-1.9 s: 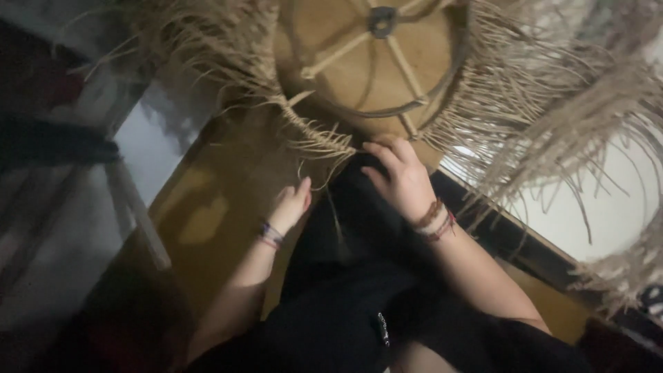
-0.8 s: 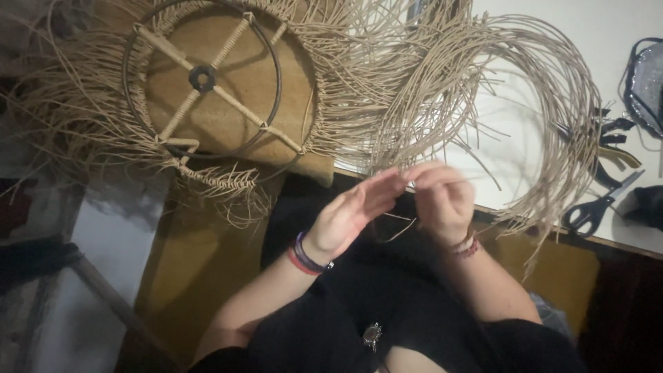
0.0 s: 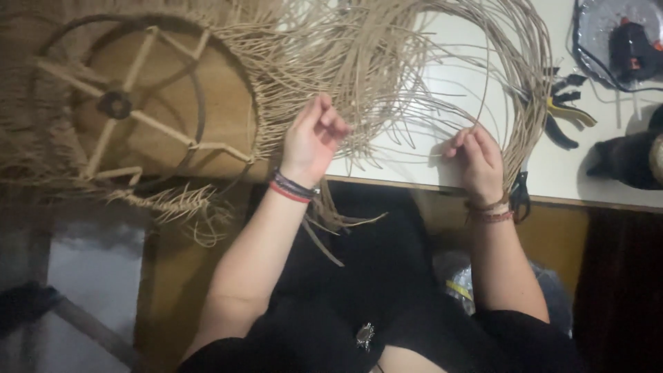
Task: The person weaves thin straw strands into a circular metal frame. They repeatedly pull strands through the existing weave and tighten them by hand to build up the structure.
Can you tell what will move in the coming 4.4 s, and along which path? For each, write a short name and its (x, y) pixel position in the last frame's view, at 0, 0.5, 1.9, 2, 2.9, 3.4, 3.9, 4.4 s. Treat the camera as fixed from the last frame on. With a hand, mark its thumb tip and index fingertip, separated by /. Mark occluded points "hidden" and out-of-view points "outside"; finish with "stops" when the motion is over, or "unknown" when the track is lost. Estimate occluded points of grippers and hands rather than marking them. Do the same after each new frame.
thin straw strand: (399, 98) (411, 97) (336, 264) (335, 265) (326, 196) (278, 254) (242, 191) (262, 204)
left hand: (317, 96)/(328, 101) (320, 105)/(333, 116) (307, 163)/(321, 156) (307, 164)/(322, 154) (235, 125)/(242, 119) (200, 226)/(219, 236) (267, 206)/(237, 186) (283, 228)/(284, 241)
right hand: (467, 133)/(454, 145) (472, 131)/(454, 142) (347, 207)/(336, 213) (348, 204)/(337, 214) (356, 220)/(359, 227) (353, 224)/(345, 228) (239, 182)/(245, 178) (276, 212)/(263, 215)

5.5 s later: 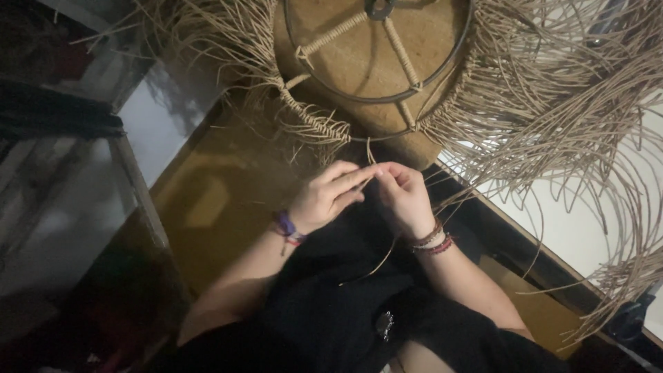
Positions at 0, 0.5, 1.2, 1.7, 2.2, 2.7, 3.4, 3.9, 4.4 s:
thin straw strand: (371, 166) (368, 160) (358, 145) (333, 159) (320, 156) hidden hidden hidden hidden
thin straw strand: hidden hidden hidden hidden hidden hidden (499, 229) (439, 227) (441, 235)
left hand: (367, 196)/(376, 169) (316, 96)/(315, 128) (335, 171)/(364, 177) (311, 179)/(311, 201) (306, 170)/(305, 189) (443, 223)/(435, 239) (472, 134)/(470, 163) (369, 110)/(386, 124) (464, 170)/(488, 164)
right hand: (376, 168)/(367, 175) (376, 170)/(386, 186) (353, 198)/(350, 203) (355, 141)/(361, 134) (379, 162)/(381, 142) (552, 181)/(546, 169) (575, 221)/(552, 200) (584, 235)/(564, 245) (468, 232)/(456, 235)

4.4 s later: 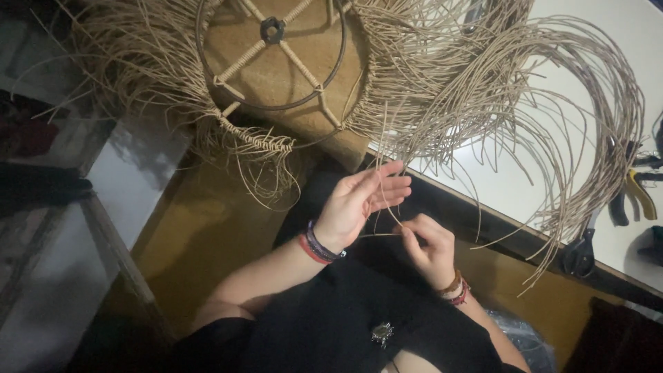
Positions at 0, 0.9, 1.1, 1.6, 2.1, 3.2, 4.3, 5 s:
thin straw strand: (378, 234) (372, 191) (368, 193) (323, 156) (329, 164) (317, 187) (319, 177) (289, 182)
left hand: (378, 172)/(400, 162) (307, 113)/(325, 119) (291, 121)/(309, 133) (325, 189)/(311, 157) (326, 191)/(327, 197) (293, 218)/(298, 194) (249, 120)/(260, 145) (274, 208)/(301, 216)
right hand: (402, 226)/(395, 231) (402, 228)/(402, 236) (403, 228)/(402, 236) (332, 161)/(329, 140) (334, 183)/(329, 179) (325, 180)/(320, 185) (334, 192)/(345, 204) (312, 184)/(302, 165)

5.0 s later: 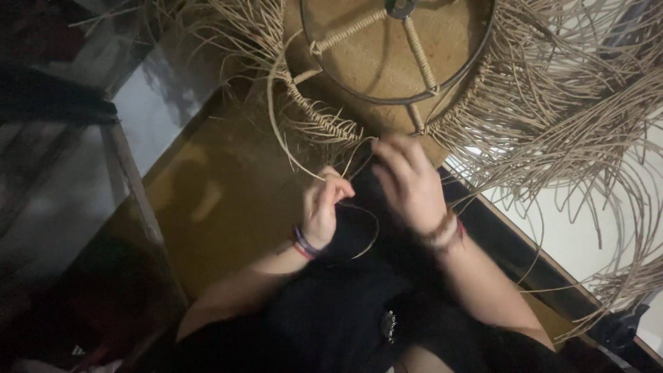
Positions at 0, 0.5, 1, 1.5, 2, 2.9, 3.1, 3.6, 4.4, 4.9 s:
thin straw strand: (352, 157) (336, 158) hidden hidden hidden hidden hidden hidden hidden hidden
thin straw strand: hidden hidden hidden (498, 174) (590, 191) (462, 247) (434, 260) (445, 297) (481, 229) (457, 188)
left hand: (331, 182)/(353, 197) (313, 174)/(323, 172) (375, 188)/(390, 188) (478, 217)/(488, 223) (522, 186)/(536, 191) (434, 152)/(430, 173) (444, 168)/(466, 165) (487, 185)/(505, 185) (454, 103)/(470, 113) (442, 86)/(460, 93)
right hand: (375, 166)/(373, 143) (363, 149)/(375, 145) (530, 172)/(527, 165) (523, 172)/(510, 169) (640, 218)/(629, 209) (614, 292)/(596, 288) (611, 287)/(597, 286) (495, 260)/(493, 257) (511, 247)/(491, 244) (463, 244)/(456, 251)

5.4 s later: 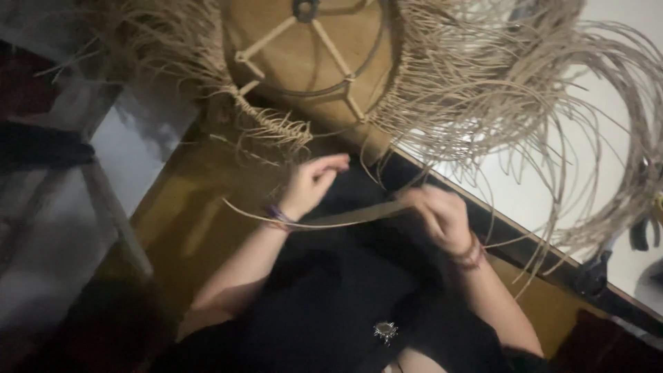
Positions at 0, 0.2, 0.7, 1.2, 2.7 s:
thin straw strand: (331, 221) (342, 210) (347, 166) (348, 162) (336, 171)
left hand: (333, 172)/(346, 160) (340, 175)/(329, 138) (348, 195)/(346, 204) (355, 144)/(348, 153) (283, 120)/(287, 151)
right hand: (414, 204)/(403, 199) (348, 143)/(350, 137) (359, 184)/(345, 184) (358, 170)/(351, 158) (351, 180)/(361, 194)

